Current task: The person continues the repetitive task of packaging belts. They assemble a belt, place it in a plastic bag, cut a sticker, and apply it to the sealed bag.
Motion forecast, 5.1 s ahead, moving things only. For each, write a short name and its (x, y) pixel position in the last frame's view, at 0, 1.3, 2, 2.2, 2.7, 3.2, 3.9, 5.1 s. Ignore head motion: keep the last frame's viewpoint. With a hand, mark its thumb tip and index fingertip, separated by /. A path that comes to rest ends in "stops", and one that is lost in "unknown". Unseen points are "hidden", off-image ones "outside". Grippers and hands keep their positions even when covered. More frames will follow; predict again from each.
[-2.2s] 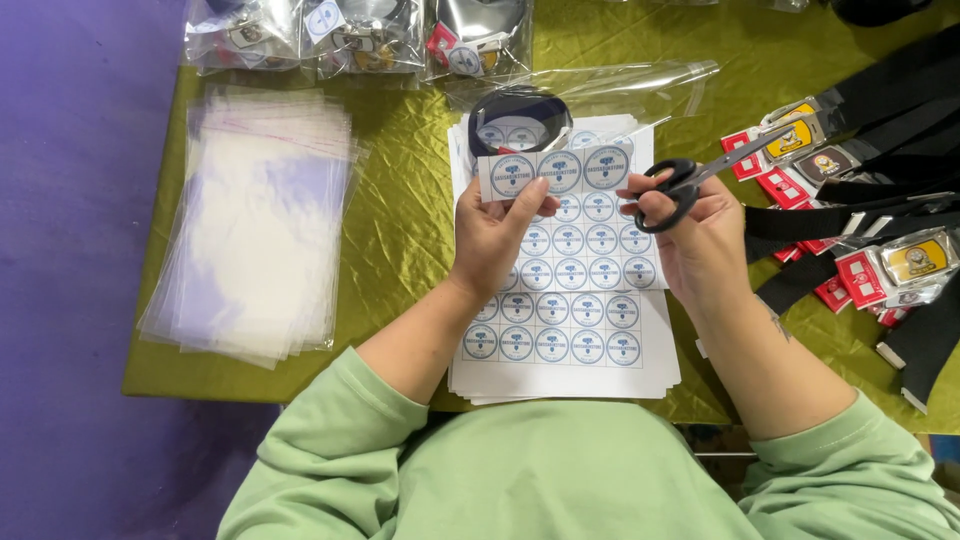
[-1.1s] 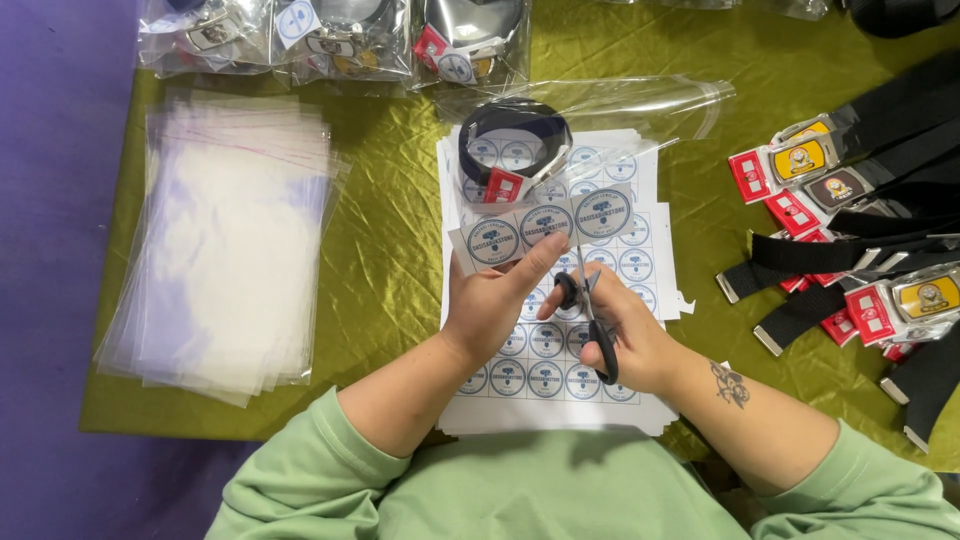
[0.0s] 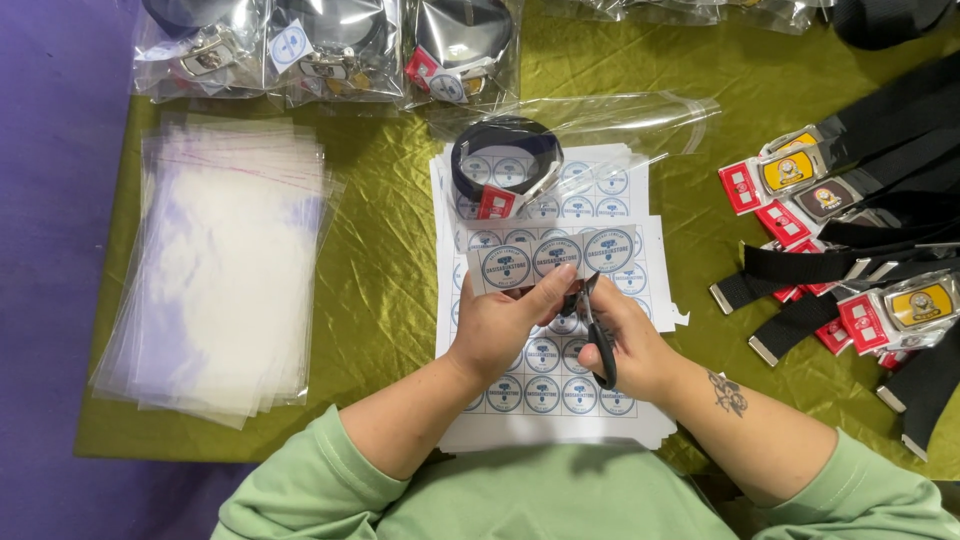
strip of blue logo stickers: (555, 256) (555, 260) (553, 259) (552, 259) (552, 258) (544, 282) (528, 314) (523, 330)
single blue logo sticker: hidden (607, 249) (606, 246) (606, 244) (605, 242) (590, 245) (573, 270) (575, 277)
left hand: (573, 274)/(547, 248) (571, 273)/(553, 250) (567, 268)/(550, 241) (567, 268)/(550, 236) (568, 268)/(554, 250) (544, 254)/(536, 225) (537, 301)/(564, 261) (539, 307)/(566, 265)
right hand: (573, 361)/(551, 302) (572, 355)/(552, 309) (562, 342)/(555, 327) (560, 337)/(558, 327) (557, 332)/(559, 327) (590, 332)/(605, 331) (594, 357)/(614, 354) (589, 355)/(606, 354)

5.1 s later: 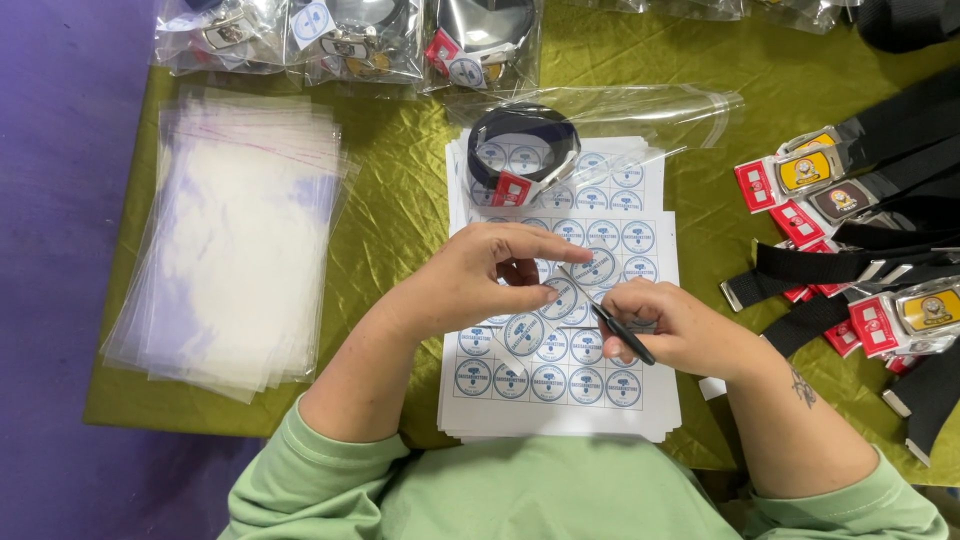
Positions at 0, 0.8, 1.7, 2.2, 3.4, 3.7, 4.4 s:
black-handled scissors: (605, 316) (629, 271) (630, 286) stops
strip of blue logo stickers: (540, 315) (518, 293) (524, 301) stops
single blue logo sticker: (593, 266) (581, 231) (603, 266) (741, 146) (674, 187) (638, 190) (634, 173)
clear plastic bag with coiled black belt: (552, 144) (552, 144) (552, 144) (572, 128) (601, 165) (596, 167) (588, 168)
left hand: (555, 294)/(583, 253) (538, 264)/(571, 220) (589, 267)/(596, 238) (538, 175)/(501, 106) (538, 199)/(537, 137) (537, 209)/(535, 136) (545, 210)/(529, 143)
right hand: (599, 347)/(615, 347) (641, 296)/(651, 270) (621, 295)/(626, 261) (763, 141)/(773, 144) (697, 196)/(697, 188) (655, 203)/(654, 191) (650, 168)/(646, 163)

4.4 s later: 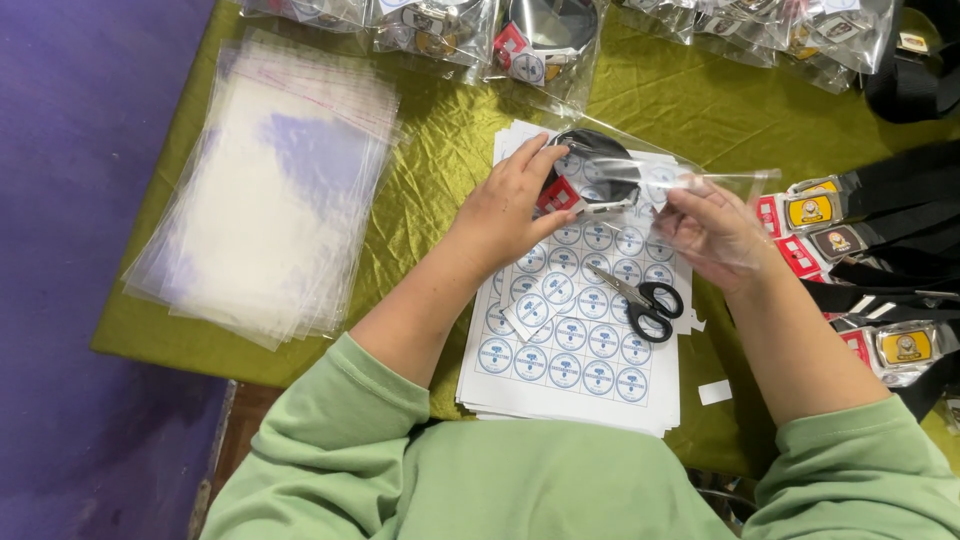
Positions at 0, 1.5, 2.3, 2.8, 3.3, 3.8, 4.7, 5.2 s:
single blue logo sticker: (655, 195) (600, 208) (589, 206) (580, 209) (574, 212) (571, 210) (587, 199) (587, 199)
clear plastic bag with coiled black belt: (618, 183) (618, 193) (620, 194) (621, 193) (619, 191) (622, 191) (639, 186) (639, 186)
left hand: (570, 217)/(565, 150) (572, 236)/(575, 158) (578, 235)/(577, 160) (576, 236)/(577, 161) (575, 236)/(577, 162) (573, 239)/(580, 162) (555, 145)/(560, 119) (547, 173)/(555, 136)
right hand: (672, 193)/(669, 187) (626, 216)/(615, 213) (638, 221)/(616, 201) (632, 220)/(597, 206) (630, 216)/(597, 197) (627, 210)/(590, 199) (777, 299)/(768, 292) (658, 302)/(659, 253)

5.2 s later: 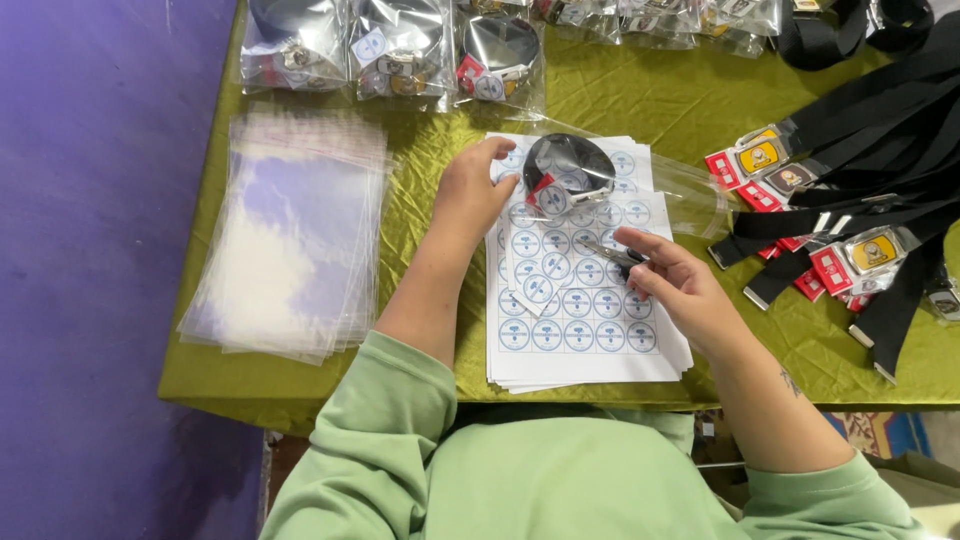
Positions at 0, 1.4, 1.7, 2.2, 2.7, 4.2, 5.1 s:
single blue logo sticker: (554, 199) (562, 230) (578, 238) hidden hidden (600, 200) (612, 202)
clear plastic bag with coiled black belt: (594, 177) (579, 185) (558, 189) (558, 189) (555, 186) (584, 138) (594, 136)
left hand: (513, 182)/(512, 149) (527, 190)/(500, 162) (499, 166)/(475, 162) (539, 123)/(520, 125) (531, 144)/(525, 148) (541, 105)/(548, 106) (552, 111)/(563, 117)
right hand: (635, 272)/(625, 229) (626, 214)/(638, 202) (634, 209)/(638, 196) (631, 170)/(635, 158) (604, 189)/(600, 197) (664, 151)/(652, 155) (654, 149)/(649, 144)

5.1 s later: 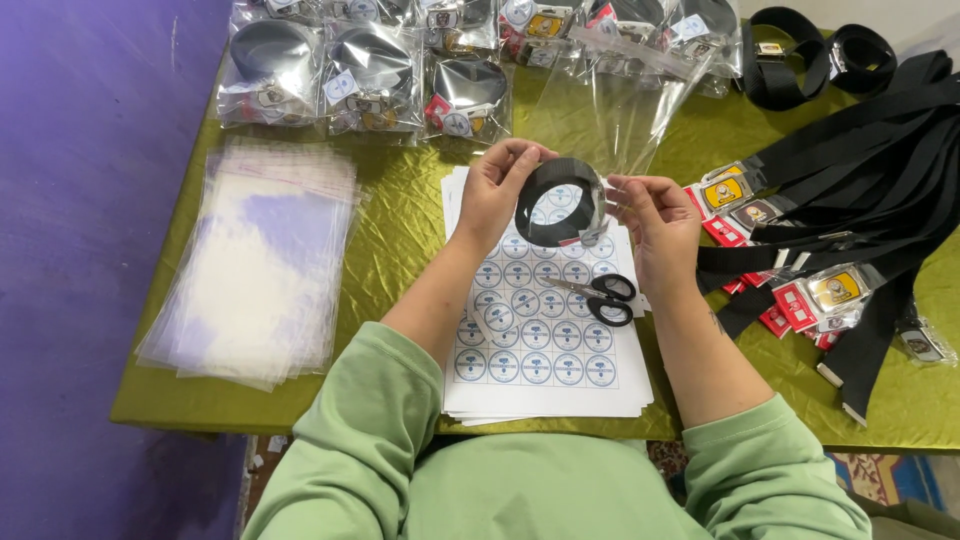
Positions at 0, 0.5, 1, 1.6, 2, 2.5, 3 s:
single blue logo sticker: (594, 233) (595, 232) (590, 239) (586, 238) (583, 245) stops
clear plastic bag with coiled black belt: (576, 171) (568, 174) (564, 179) (564, 178) (564, 184) stops
left hand: (535, 148)/(546, 153) (511, 137)/(522, 142) (520, 143)/(529, 148) (504, 139)/(514, 143) (511, 143)/(505, 136) (509, 150)/(494, 149) (509, 153)/(506, 141)
right hand: (632, 184)/(629, 179) (634, 185)/(631, 182) (618, 188)/(625, 170) (629, 181)/(651, 177) (627, 190)/(633, 178) (640, 190)/(644, 175) (637, 193)/(643, 175)

